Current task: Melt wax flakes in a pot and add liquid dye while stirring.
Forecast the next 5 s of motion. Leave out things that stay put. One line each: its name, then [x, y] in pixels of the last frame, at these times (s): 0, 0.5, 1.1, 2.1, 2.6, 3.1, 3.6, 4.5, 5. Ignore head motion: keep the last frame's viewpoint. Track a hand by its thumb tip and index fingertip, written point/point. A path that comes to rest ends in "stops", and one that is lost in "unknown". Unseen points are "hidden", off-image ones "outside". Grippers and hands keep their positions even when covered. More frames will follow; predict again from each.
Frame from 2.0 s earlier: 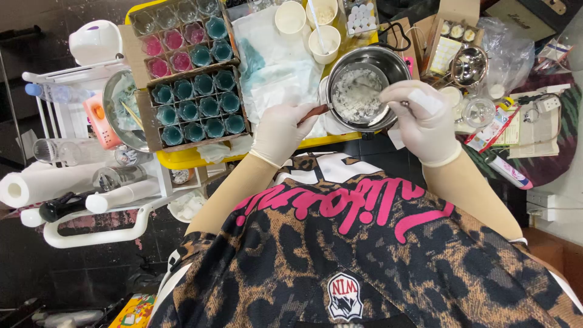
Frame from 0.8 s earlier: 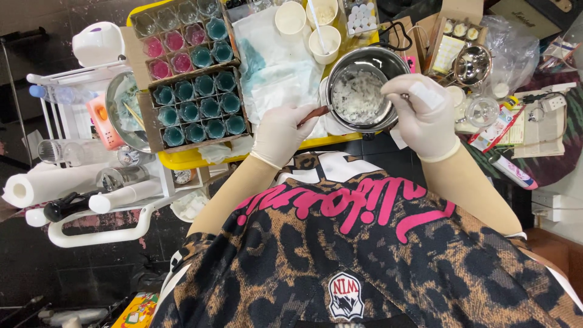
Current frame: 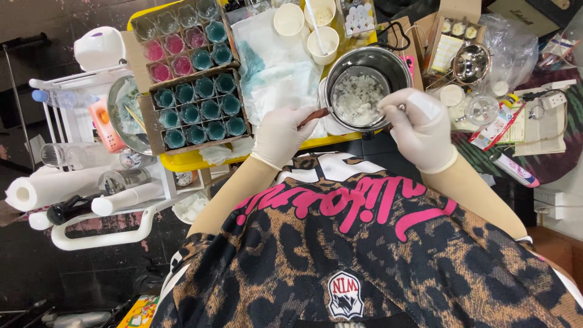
thin metal stirring spoon: [379, 111] [386, 105] [389, 104] [371, 98] [359, 115] [381, 70] [392, 70] [342, 79] [357, 67]
right hand: [388, 108]/[384, 108] [396, 96]/[393, 95] [401, 97]/[395, 100] [377, 98]/[374, 98] [357, 121]/[354, 118] [387, 52]/[385, 53] [406, 53]/[402, 59] [338, 81]/[335, 74] [367, 61]/[360, 58]

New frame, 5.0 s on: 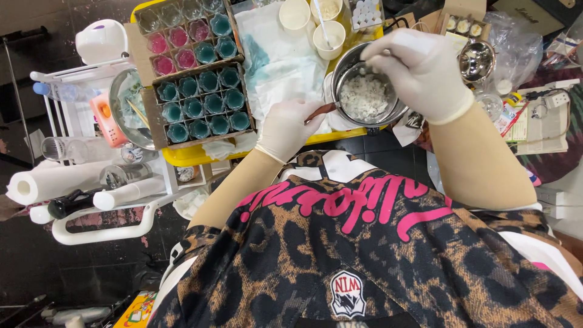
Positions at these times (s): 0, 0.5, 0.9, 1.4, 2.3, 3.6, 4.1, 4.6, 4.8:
thin metal stirring spoon: [367, 63] [374, 48] [390, 83] [361, 129] [379, 101] [386, 93] [370, 113] [373, 116] [385, 101]
right hand: [377, 57]/[370, 53] [390, 21]/[381, 27] [404, 74]/[400, 78] [369, 137]/[362, 136] [391, 104]/[384, 102] [397, 91]/[393, 89] [375, 114]/[371, 113] [381, 120]/[376, 117] [395, 99]/[391, 95]

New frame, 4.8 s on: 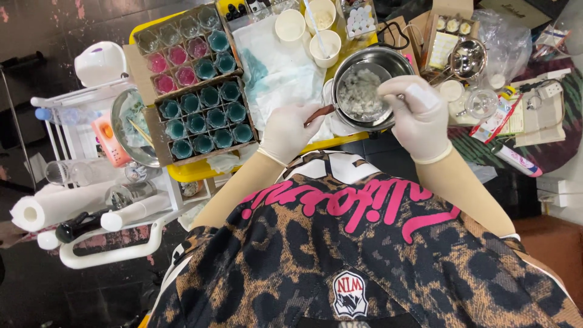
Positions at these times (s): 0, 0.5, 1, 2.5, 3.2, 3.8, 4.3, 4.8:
thin metal stirring spoon: [380, 98] [365, 108] [365, 110] [379, 88] [388, 107] [388, 118] [395, 113] [394, 108]
right hand: [389, 96]/[384, 92] [377, 104]/[370, 103] [375, 106]/[370, 108] [384, 88]/[383, 87] [396, 100]/[394, 101] [401, 110]/[395, 112] [409, 101]/[404, 103] [406, 98]/[403, 100]

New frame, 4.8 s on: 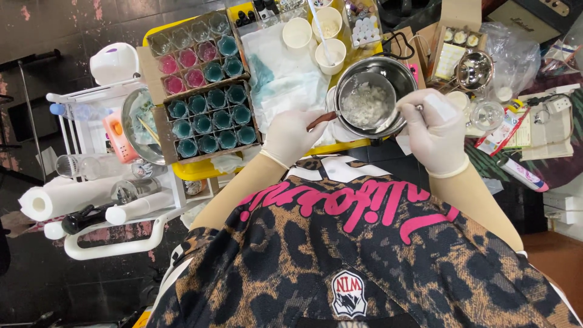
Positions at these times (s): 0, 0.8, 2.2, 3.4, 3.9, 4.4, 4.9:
thin metal stirring spoon: [394, 114] [378, 119] [398, 119] [384, 126] [391, 129] [396, 121] [395, 111]
right hand: [407, 104]/[404, 106] [384, 115]/[382, 119] [407, 109]/[406, 110] [399, 123]/[394, 126] [400, 119]/[399, 123] [407, 112]/[405, 114] [409, 102]/[403, 103]

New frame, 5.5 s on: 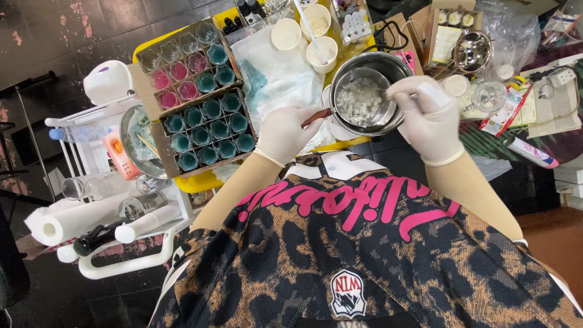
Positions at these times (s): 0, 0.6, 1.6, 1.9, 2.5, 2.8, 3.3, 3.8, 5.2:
small steel melting pot with wooden handle: [359, 97] [358, 98] [369, 98] [372, 97] [372, 98] [370, 99] [370, 102] [375, 105] [383, 98]
thin metal stirring spoon: [387, 98] [384, 93] [398, 80] [400, 83] [401, 86] [400, 88] [404, 87] [403, 93] [385, 112]
white paper cup: [286, 35] [286, 35] [286, 35] [286, 35] [286, 35] [286, 35] [286, 35] [286, 35] [296, 42]
left hand: [320, 122]/[322, 115] [322, 121]/[325, 112] [323, 117]/[325, 109] [324, 116]/[325, 106] [323, 116]/[325, 105] [322, 116]/[325, 104] [323, 121]/[323, 110] [320, 123]/[319, 109] [309, 65]/[280, 29]
right hand: [398, 93]/[394, 94] [396, 88]/[391, 88] [434, 61]/[421, 66] [441, 61]/[427, 66] [446, 64]/[429, 68] [439, 71]/[425, 72] [446, 73]/[431, 74] [425, 90]/[414, 88] [409, 125]/[401, 123]

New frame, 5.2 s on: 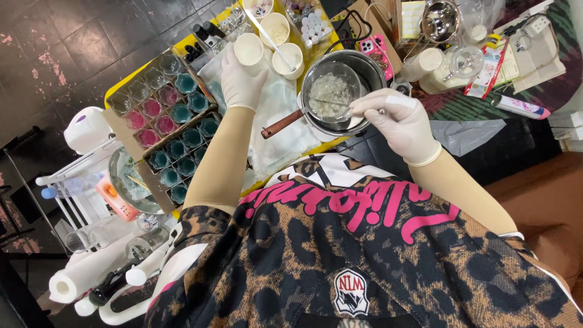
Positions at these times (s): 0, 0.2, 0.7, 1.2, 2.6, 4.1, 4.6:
thin metal stirring spoon: [340, 105] [340, 108] [340, 111] [338, 113] [342, 111] [345, 117] [339, 112]
white paper cup: [249, 50] [251, 50] [252, 57] [315, 38] [360, 55] hidden [289, 33]
left hand: [266, 70]/[229, 42] [268, 64]/[233, 40] [269, 65]/[246, 44] [324, 58]/[311, 21] [342, 62]/[370, 40] [365, 73]/[402, 53] [298, 52]/[274, 7]
right hand: [366, 113]/[358, 113] [366, 121]/[359, 119] [363, 126]/[357, 123] [357, 130]/[351, 128] [358, 129]/[352, 126] stops

